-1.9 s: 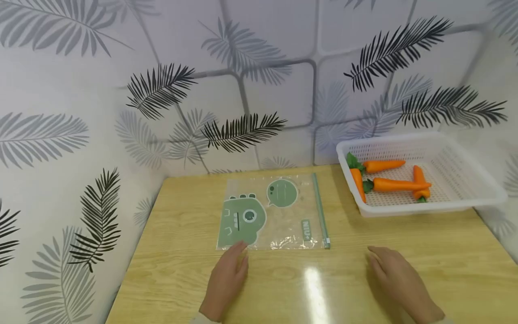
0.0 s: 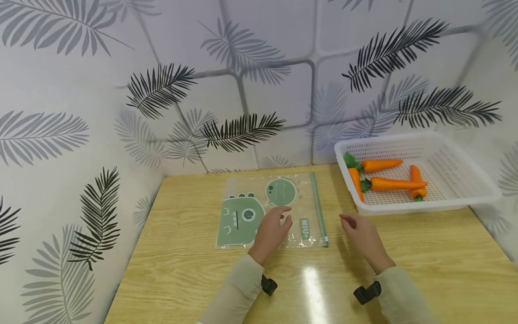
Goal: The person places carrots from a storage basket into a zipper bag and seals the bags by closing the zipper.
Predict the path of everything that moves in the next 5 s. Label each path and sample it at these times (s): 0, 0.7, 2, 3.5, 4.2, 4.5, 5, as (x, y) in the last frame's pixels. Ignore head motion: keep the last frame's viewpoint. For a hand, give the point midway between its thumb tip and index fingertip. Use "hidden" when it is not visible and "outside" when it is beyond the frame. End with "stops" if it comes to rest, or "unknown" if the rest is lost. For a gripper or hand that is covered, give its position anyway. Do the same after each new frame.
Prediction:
clear zipper bag with green dinosaur print: (271, 208) (271, 208) (271, 208) (262, 216) (260, 214) (255, 212) (254, 209)
left hand: (290, 208) (309, 214) (316, 214) (304, 223) (291, 217) (278, 210) (273, 204)
right hand: (335, 213) (321, 198) (317, 193) (308, 196) (310, 195) (306, 195) (303, 194)

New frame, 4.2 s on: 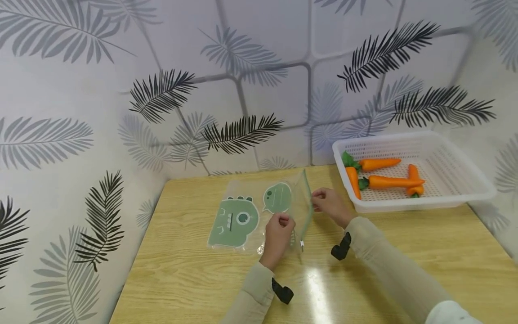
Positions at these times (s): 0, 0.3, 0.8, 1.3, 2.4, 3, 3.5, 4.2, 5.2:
clear zipper bag with green dinosaur print: (260, 213) (255, 211) (254, 207) (255, 206) (262, 200) (263, 201) (262, 203) (255, 204) (260, 207)
left hand: (291, 216) (278, 210) (273, 203) (270, 197) (241, 190) (243, 191) (240, 193) (234, 197) (238, 199)
right hand: (309, 195) (306, 195) (303, 193) (302, 194) (312, 174) (308, 177) (330, 172) (359, 170) (361, 180)

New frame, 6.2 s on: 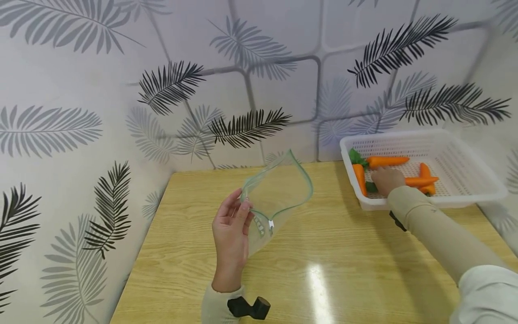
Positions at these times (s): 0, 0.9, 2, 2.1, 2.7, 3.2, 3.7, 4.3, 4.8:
orange toy carrot with green leaves: (410, 182) (422, 182) (392, 152) (389, 149) (363, 139) (335, 153) (311, 160) (294, 169) (289, 171)
right hand: (370, 182) (380, 171) (386, 144) (385, 140) (368, 131) (341, 145) (317, 152) (299, 161) (294, 166)

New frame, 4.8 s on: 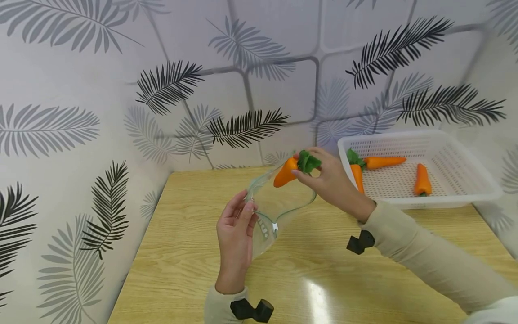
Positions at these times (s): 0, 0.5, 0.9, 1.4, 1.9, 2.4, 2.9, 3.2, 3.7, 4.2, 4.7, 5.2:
orange toy carrot with green leaves: (422, 180) (422, 180) (422, 180) (422, 180) (422, 180) (422, 180) (422, 180) (422, 180) (422, 180) (418, 176) stops
right hand: (292, 166) (291, 167) (291, 168) (299, 168) (315, 166) (341, 162) (381, 160) (399, 166) (411, 176) unknown

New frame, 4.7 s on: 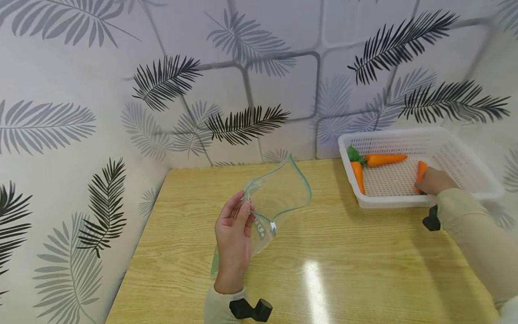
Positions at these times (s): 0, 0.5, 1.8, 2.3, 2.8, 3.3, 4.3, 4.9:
orange toy carrot with green leaves: (421, 176) (422, 175) (421, 151) (393, 144) (361, 146) (340, 160) (312, 168) (296, 170)
right hand: (410, 184) (413, 179) (413, 151) (389, 141) (366, 140) (350, 152) (321, 160) (304, 160)

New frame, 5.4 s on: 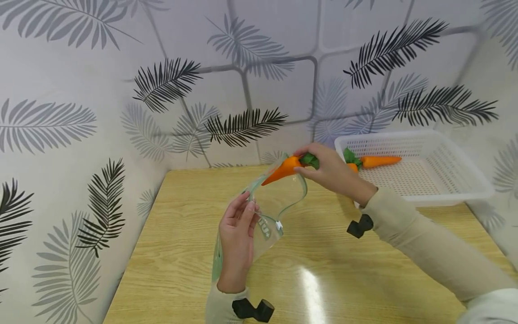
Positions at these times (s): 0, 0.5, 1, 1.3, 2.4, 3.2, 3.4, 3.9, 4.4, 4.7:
orange toy carrot with green leaves: (286, 168) (284, 171) (282, 180) (280, 189) (260, 228) (258, 229) stops
right hand: (293, 162) (289, 164) (288, 167) (290, 167) (333, 155) (349, 151) (349, 151) (348, 152) (346, 159) (343, 164)

